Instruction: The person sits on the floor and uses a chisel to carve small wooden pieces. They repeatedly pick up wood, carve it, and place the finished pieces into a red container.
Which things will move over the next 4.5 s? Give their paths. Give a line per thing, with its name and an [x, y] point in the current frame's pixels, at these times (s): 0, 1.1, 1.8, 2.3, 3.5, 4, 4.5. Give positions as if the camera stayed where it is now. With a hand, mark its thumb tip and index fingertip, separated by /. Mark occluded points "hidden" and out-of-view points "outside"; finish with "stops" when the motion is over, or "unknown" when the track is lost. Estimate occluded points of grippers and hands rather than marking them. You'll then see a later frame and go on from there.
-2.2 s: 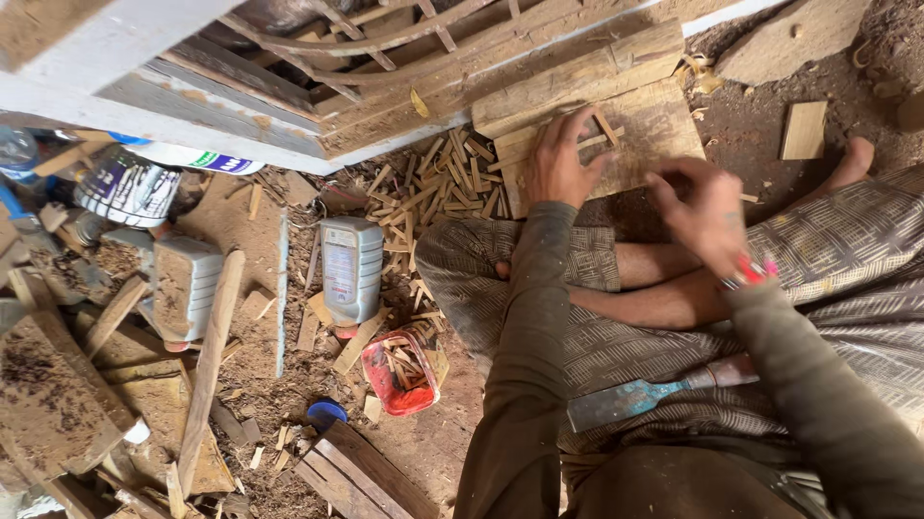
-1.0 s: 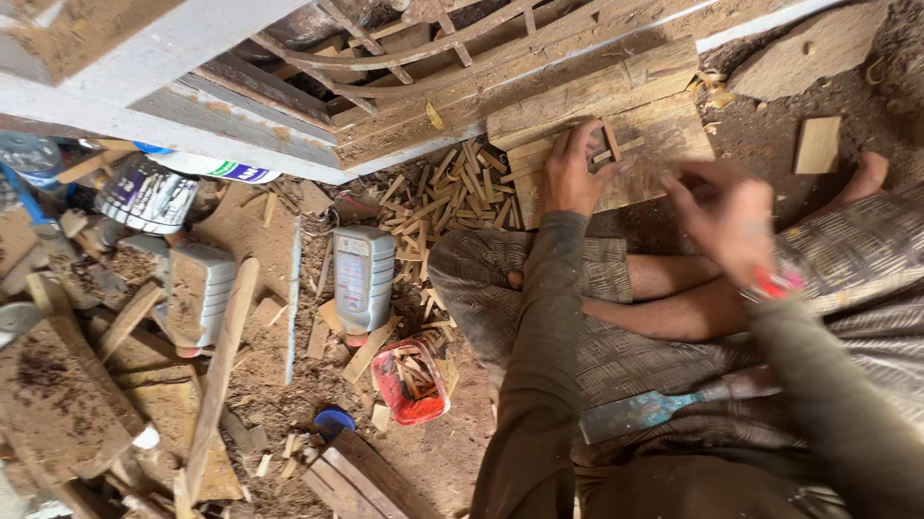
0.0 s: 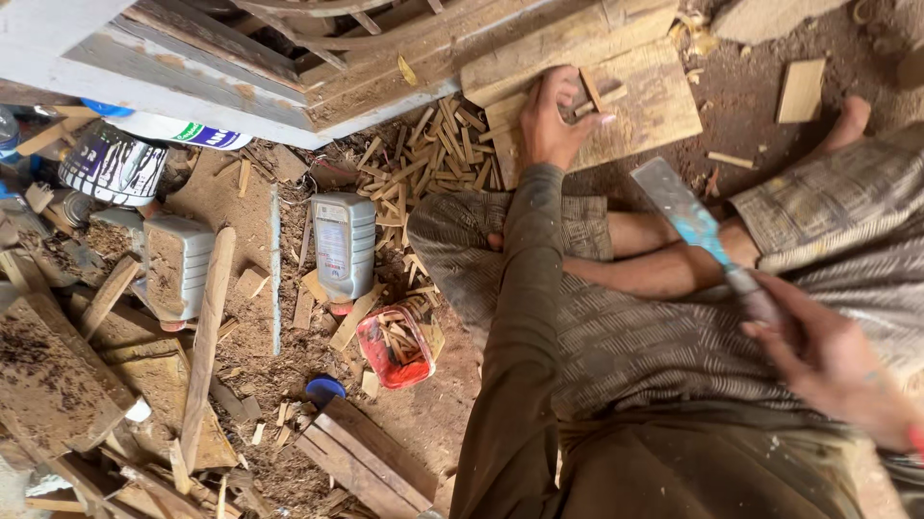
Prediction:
chisel with blue-painted blade and wooden handle: [715, 248] [659, 177] [657, 172] [651, 161] [666, 184] [506, 340] [665, 152]
left hand: [608, 112]/[574, 70] [596, 110]/[579, 76] [594, 108]/[585, 57] [595, 114]/[586, 62] [588, 135]/[577, 83] [441, 293]/[418, 263] [537, 129]/[531, 78]
right hand: [752, 329]/[766, 276] [676, 243]/[680, 194] [671, 238]/[677, 188] [671, 230]/[674, 181] [676, 252]/[688, 202] [644, 270]/[650, 220] [667, 216]/[689, 163]

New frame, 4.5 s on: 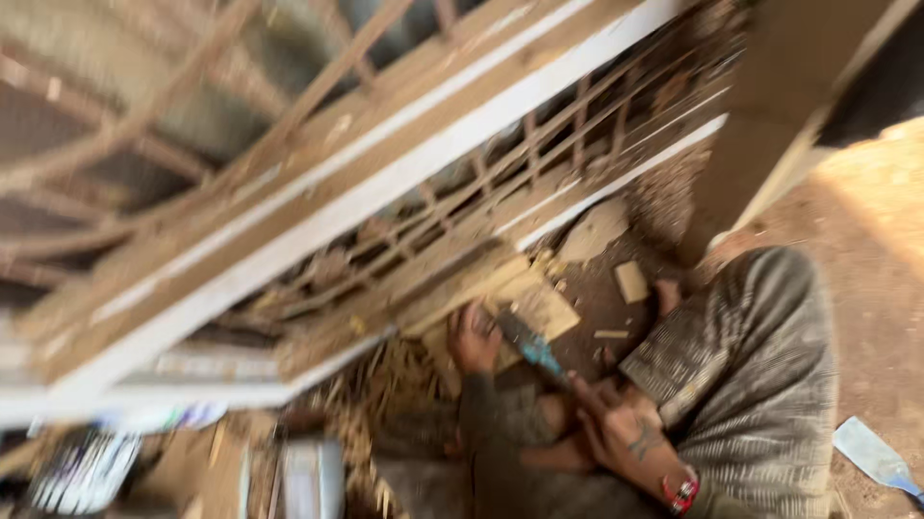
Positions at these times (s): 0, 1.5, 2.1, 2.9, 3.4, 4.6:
chisel with blue-painted blade and wooden handle: [552, 368] [526, 368] [516, 364] [509, 359] [516, 362] [507, 353]
left hand: [472, 371]/[453, 340] [487, 338]/[466, 312] [486, 337]/[464, 310] stops
right hand: [583, 410]/[574, 368] [553, 403]/[537, 367] [547, 404]/[532, 367] [542, 398]/[526, 363] [550, 404]/[533, 367] [539, 392]/[522, 355]

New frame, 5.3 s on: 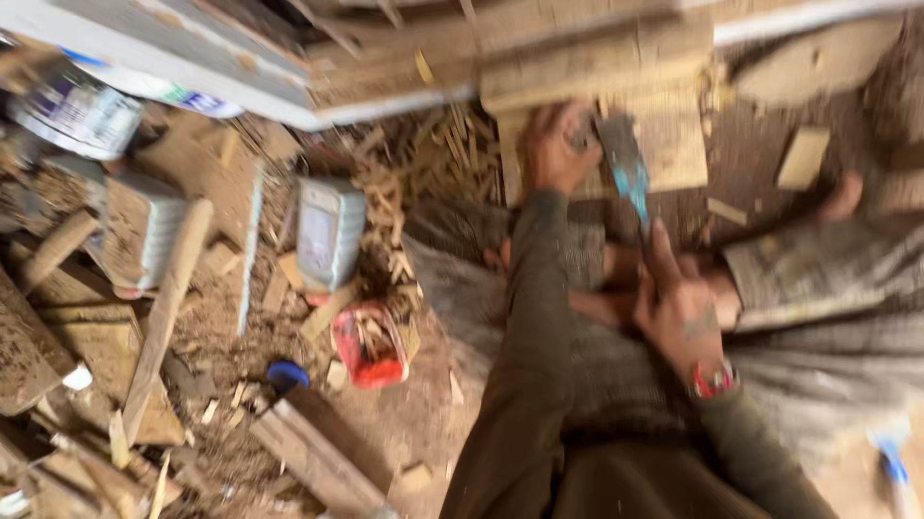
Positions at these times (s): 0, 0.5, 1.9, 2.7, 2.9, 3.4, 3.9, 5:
chisel with blue-painted blade and wooden handle: [640, 206] [642, 213] [676, 250] [700, 234] [671, 243] [655, 241] [652, 239] [647, 229]
small brown wooden stick: [602, 108] [604, 113] [603, 126] stops
left hand: [590, 143]/[585, 104] [593, 146]/[588, 105] [609, 161]/[610, 133] [616, 157]/[594, 124] [611, 158]/[593, 127] [597, 154]/[592, 121] [598, 148]/[594, 114] [594, 158]/[596, 109]
right hand: [643, 269]/[656, 220] [649, 274]/[661, 224] [711, 312]/[687, 267] [703, 309]/[712, 260] [682, 310]/[696, 263] [667, 307]/[674, 261] [663, 300]/[670, 254] [658, 290]/[664, 242]

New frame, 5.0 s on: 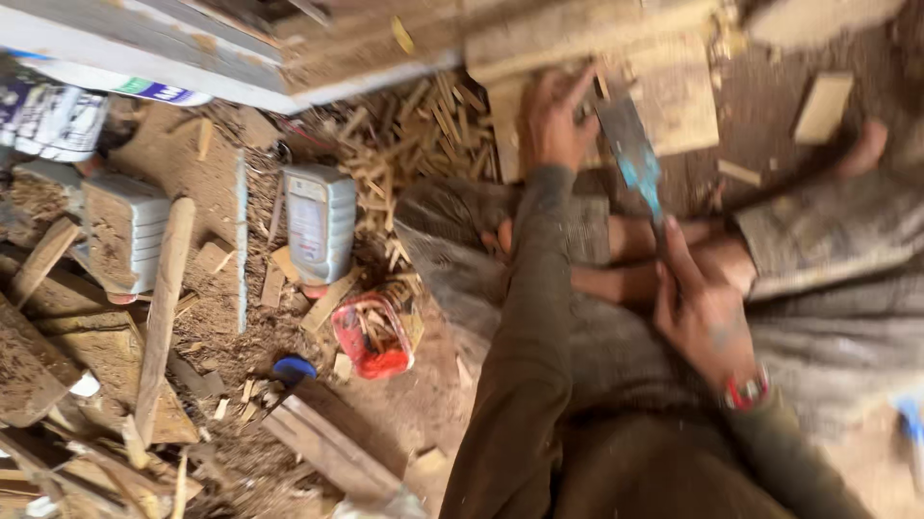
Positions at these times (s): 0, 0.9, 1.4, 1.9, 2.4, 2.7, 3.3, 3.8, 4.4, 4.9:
chisel with blue-painted blade and wooden handle: [651, 200] [648, 198] [639, 170] [646, 179] [643, 161] [636, 169] [636, 163] [703, 188] stops
small brown wooden stick: [602, 85] [605, 82] [603, 74] [601, 66] hidden hidden hidden [603, 84] stops
left hand: [589, 117]/[591, 62] [593, 115]/[593, 63] [591, 111]/[589, 58] [597, 107]/[583, 62] [597, 111]/[581, 73] [592, 108]/[575, 74] [592, 102]/[566, 77] [613, 113]/[594, 59] [610, 122]/[596, 78] [612, 124]/[599, 80]
right hand: [662, 265]/[671, 214] [657, 255]/[664, 207] [654, 243]/[662, 193] [656, 247]/[665, 198] [654, 235]/[665, 182] [648, 236]/[659, 184] [646, 234]/[656, 186] [714, 263]/[720, 212] stops

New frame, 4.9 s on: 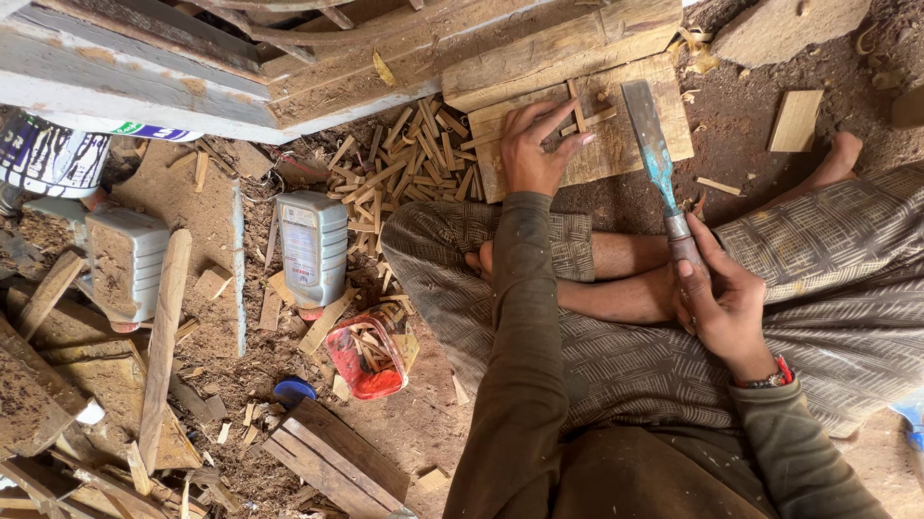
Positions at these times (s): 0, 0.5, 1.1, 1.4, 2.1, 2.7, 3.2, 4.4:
chisel with blue-painted blade and wooden handle: [667, 193] [654, 209] [639, 218] [635, 217] [622, 199] [622, 200] [624, 202] [615, 197]
left hand: [589, 141]/[572, 102] [588, 137]/[566, 103] [573, 133]/[564, 104] [572, 134]/[561, 109] [568, 127]/[558, 111] [565, 131]/[552, 111] [574, 129]/[557, 111] [566, 133]/[545, 121]
right hand: [683, 267]/[688, 220] [669, 279]/[679, 234] [660, 285]/[662, 239] [654, 284]/[655, 237] [641, 271]/[644, 220] [642, 270]/[643, 221] [643, 268]/[644, 220] [630, 262]/[631, 212]

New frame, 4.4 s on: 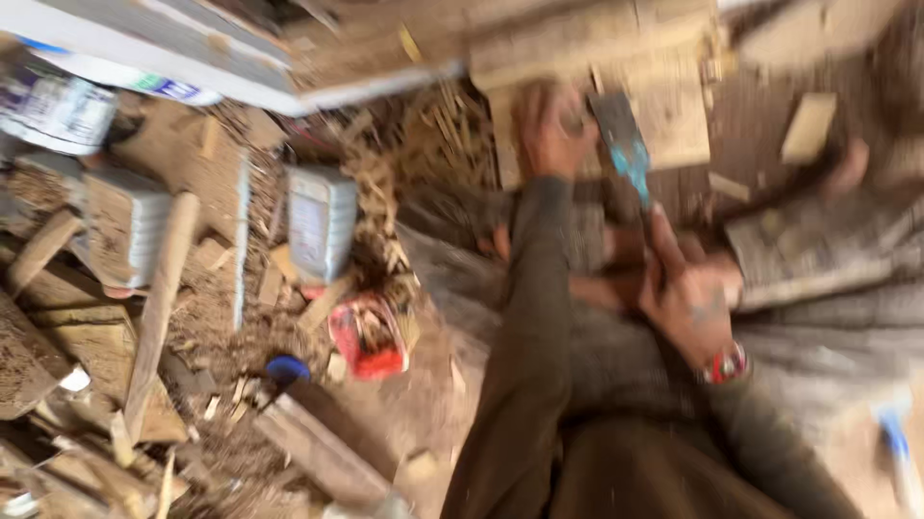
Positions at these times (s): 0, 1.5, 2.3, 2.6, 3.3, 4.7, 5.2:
chisel with blue-painted blade and wooden handle: [640, 187] [688, 219] [687, 217] [686, 217] [687, 218] [682, 212] [681, 210]
left hand: [593, 119]/[574, 103] [609, 115]/[600, 84] [607, 106]/[594, 113] [612, 110]/[595, 120] [626, 122]/[608, 72] [593, 124]/[585, 101] [597, 120]/[585, 99]
right hand: [646, 254]/[655, 204] [716, 278]/[704, 232] [715, 277]/[702, 230] [714, 276]/[701, 231] [713, 277]/[701, 231] [709, 264]/[697, 219] [709, 268]/[697, 223]

